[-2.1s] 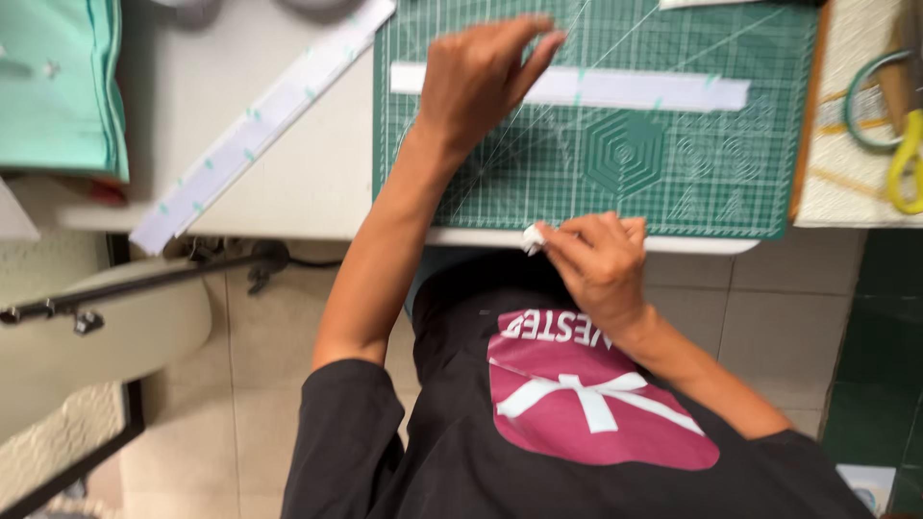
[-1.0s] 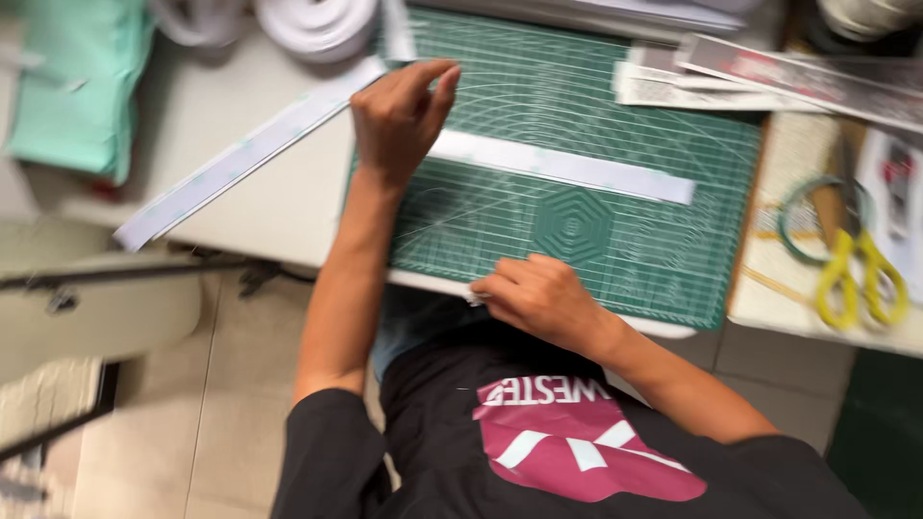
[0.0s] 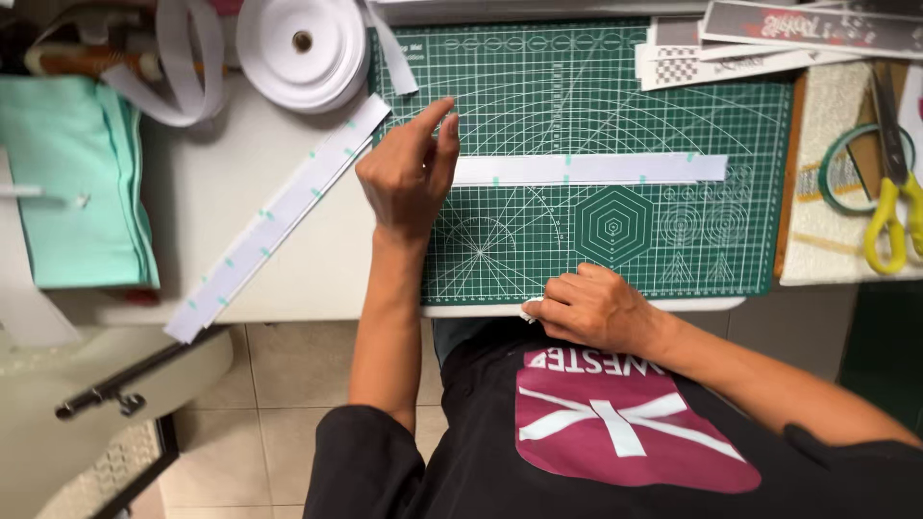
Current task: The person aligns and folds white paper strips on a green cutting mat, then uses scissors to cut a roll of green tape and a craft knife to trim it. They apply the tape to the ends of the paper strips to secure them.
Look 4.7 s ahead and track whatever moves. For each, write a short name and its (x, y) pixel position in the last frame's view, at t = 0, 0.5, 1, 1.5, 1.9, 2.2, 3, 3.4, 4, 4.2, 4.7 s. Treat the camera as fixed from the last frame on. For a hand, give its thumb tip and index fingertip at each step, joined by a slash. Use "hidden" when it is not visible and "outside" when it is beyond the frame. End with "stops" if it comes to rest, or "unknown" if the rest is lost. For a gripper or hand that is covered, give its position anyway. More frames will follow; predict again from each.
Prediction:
crumpled white tissue: (529, 310) (532, 305) (539, 311) (651, 225) (587, 222) (546, 305) (630, 238) (745, 182) (866, 185) (896, 185) outside
left hand: (452, 114)/(447, 101) (468, 126)/(466, 108) (448, 98)/(446, 89) (519, 144)/(523, 127) (583, 233)/(586, 196) (487, 247)/(486, 211) (496, 160)/(492, 138) (552, 181)/(554, 158) (578, 200)/(580, 180) (581, 199)/(587, 178) (551, 170)/(552, 148)
right hand: (539, 318)/(532, 306) (535, 324)/(530, 311) (544, 311)/(533, 304) (669, 215)/(650, 183) (602, 245)/(595, 227) (565, 303)/(556, 285) (641, 238)/(642, 227) (737, 189)/(721, 174) (796, 207)/(759, 225) outside/(902, 228) outside

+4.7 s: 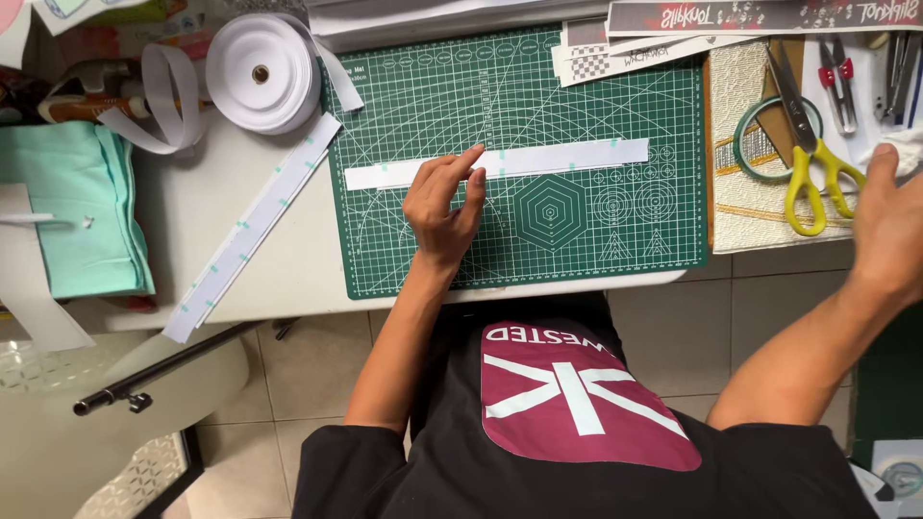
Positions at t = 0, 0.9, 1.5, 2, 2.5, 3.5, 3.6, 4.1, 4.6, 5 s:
crumpled white tissue: (904, 148) (882, 159) hidden hidden hidden hidden hidden hidden hidden hidden
white strip with green tape tabs: (499, 163) (499, 163) (504, 162) (542, 146) (551, 151) (290, 208) (281, 206) (280, 203) (276, 207) (278, 210)
left hand: (482, 164)/(478, 145) (336, 181)/(321, 160) (326, 178)/(309, 156) (466, 157)/(458, 124) (485, 161)/(481, 154) (223, 302)/(210, 281) (212, 295)/(196, 274) (196, 283)/(186, 261) (193, 295)/(180, 269) (206, 293)/(193, 279)
right hand: (885, 142)/(909, 163) (617, 163)/(628, 135) (618, 151)/(635, 140) (641, 131)/(645, 122) (683, 106)/(686, 84) (349, 135)/(337, 107) (340, 130)/(329, 106) (343, 118)/(331, 96) (346, 124)/(332, 98) (364, 131)/(358, 123)

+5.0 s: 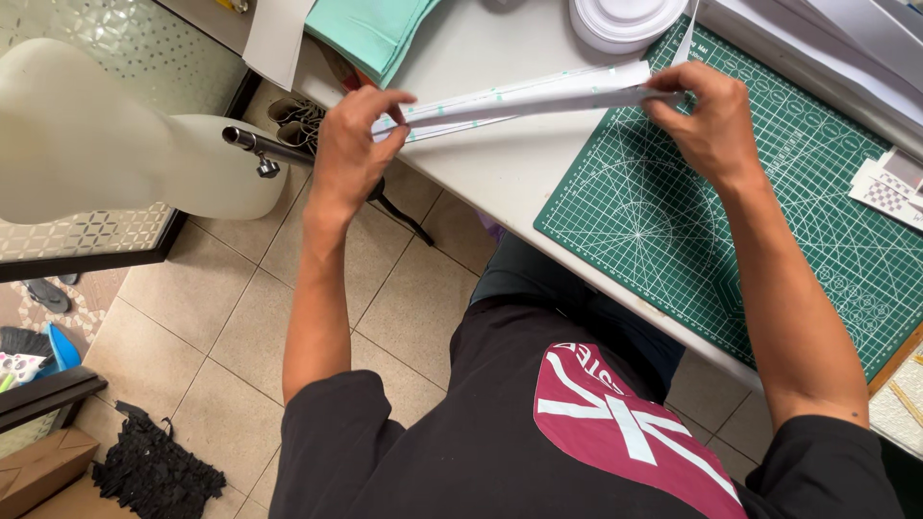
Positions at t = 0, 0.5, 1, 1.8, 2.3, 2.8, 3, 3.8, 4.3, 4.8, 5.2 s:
white strip with green tape tabs: (526, 105) (530, 144) (525, 161) (528, 148) (527, 149) (528, 157) (527, 157) (532, 162) (511, 128) (495, 103) hidden
white strip with green tape tabs: (508, 94) (508, 94) (508, 94) (508, 94) (508, 94) (513, 117) (515, 117) (531, 157) (508, 124) (492, 98) (495, 98)
left hand: (408, 123)/(413, 103) (411, 167)/(414, 167) (410, 178)/(412, 175) (382, 166)/(367, 165) (373, 149)/(383, 159) (391, 175)/(395, 182) (395, 174)/(394, 176) (386, 185)/(407, 179) (390, 158)/(383, 150) (371, 119)/(353, 106) (355, 119)/(337, 111)
right hand: (646, 100)/(649, 89) (666, 130)/(676, 135) (651, 145)/(660, 150) (647, 124)/(661, 88) (647, 127)/(659, 92) (645, 128)/(655, 95) (644, 129)/(654, 96) (644, 128)/(652, 96) (640, 96)/(652, 60) (630, 69)/(648, 33) (651, 84)/(668, 54)

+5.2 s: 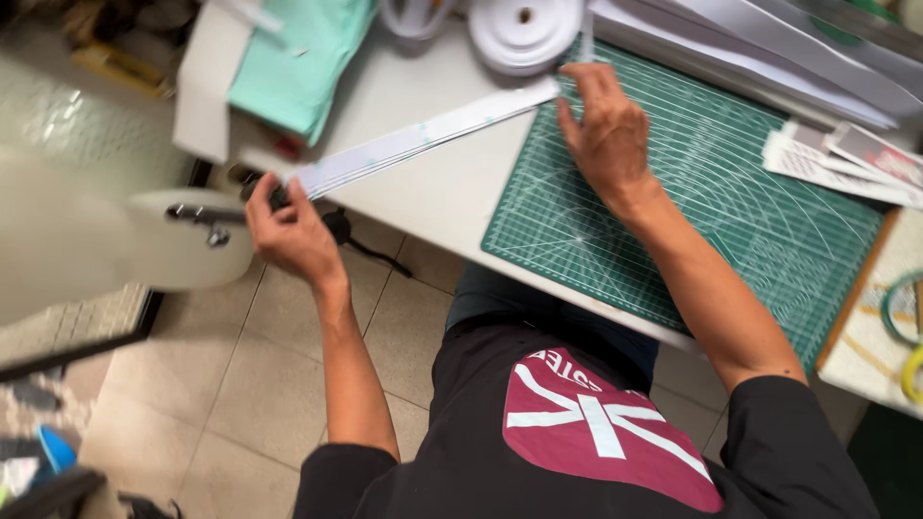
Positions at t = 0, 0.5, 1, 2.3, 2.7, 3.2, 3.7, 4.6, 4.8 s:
grey and red printed paper strip: hidden outside outside outside outside outside outside (699, 196) (702, 196)
left hand: (293, 178)/(275, 173) (606, 148)/(612, 135) (813, 190)/(823, 176) (892, 169)/outside (820, 167)/(892, 120) (827, 159)/(909, 131) (780, 134)/(827, 104) (585, 176)/(626, 132) (585, 176)/(625, 132)
right hand: (562, 99)/(570, 71) (774, 218)/(802, 195) (794, 246)/(817, 234) (796, 248)/(813, 236) (794, 248)/(813, 233) (794, 246)/(814, 232) (797, 252)/(814, 238) (779, 261)/(803, 246) (779, 264)/(807, 249)

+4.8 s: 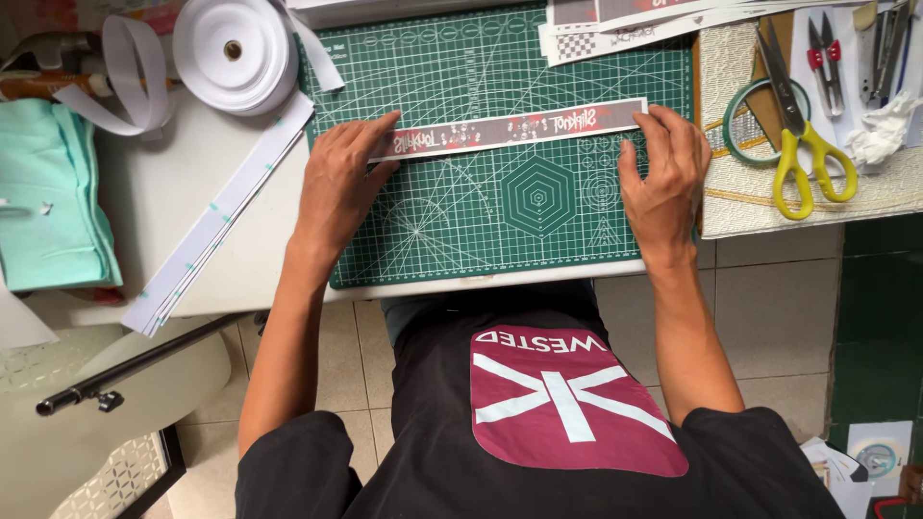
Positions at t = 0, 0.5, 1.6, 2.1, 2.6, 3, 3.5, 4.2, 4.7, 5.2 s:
left hand: (394, 166)/(396, 109) (392, 165)/(393, 111) (435, 199)/(393, 157) (426, 198)/(391, 158) (420, 197)/(391, 161) (421, 197)/(389, 159) (423, 193)/(391, 156) (422, 191)/(392, 154) outside outside
right hand: (627, 145)/(641, 117) (596, 162)/(605, 135) (614, 166)/(621, 148) (611, 166)/(618, 150) (602, 164)/(613, 139) (604, 164)/(614, 145) (602, 158)/(613, 143) (607, 154)/(618, 137) (618, 146)/(631, 121) (618, 142)/(628, 121)

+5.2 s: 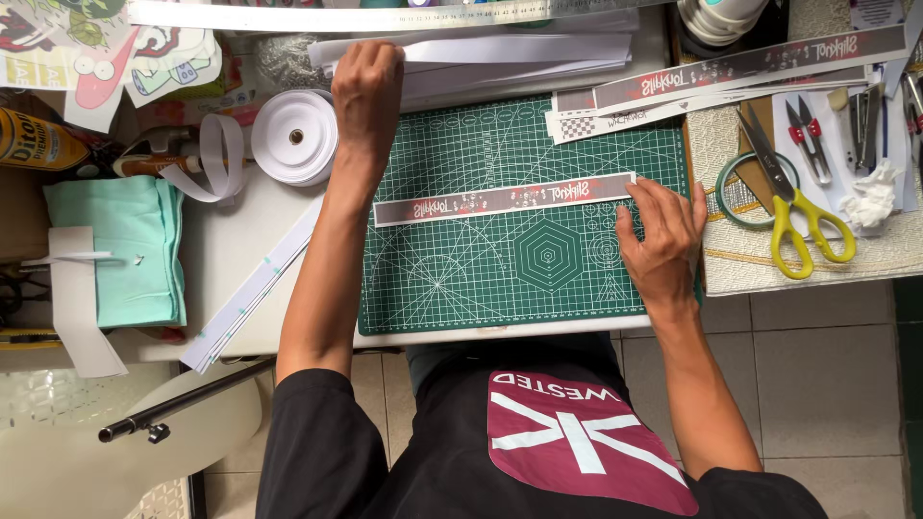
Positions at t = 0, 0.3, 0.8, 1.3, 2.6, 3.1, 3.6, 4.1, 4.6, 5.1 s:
plain white ribbon strip: (473, 50) (468, 59) (325, 119) (563, 315) (510, 211) (512, 198) (513, 200) (512, 199) (515, 199) (503, 201)
left hand: (398, 46)/(395, 52) (401, 50)/(403, 46) (323, 130)/(296, 113) (532, 316)/(561, 292) (372, 230)/(380, 221) (372, 213)/(373, 207) stops
right hand: (621, 207)/(630, 188) (621, 207)/(630, 188) (636, 205)/(643, 187) (556, 340)/(549, 329) (661, 188)/(656, 185) (657, 174)/(659, 164) (649, 180)/(660, 166) (648, 180)/(653, 171) (652, 185)/(657, 174) (642, 184)/(654, 169)

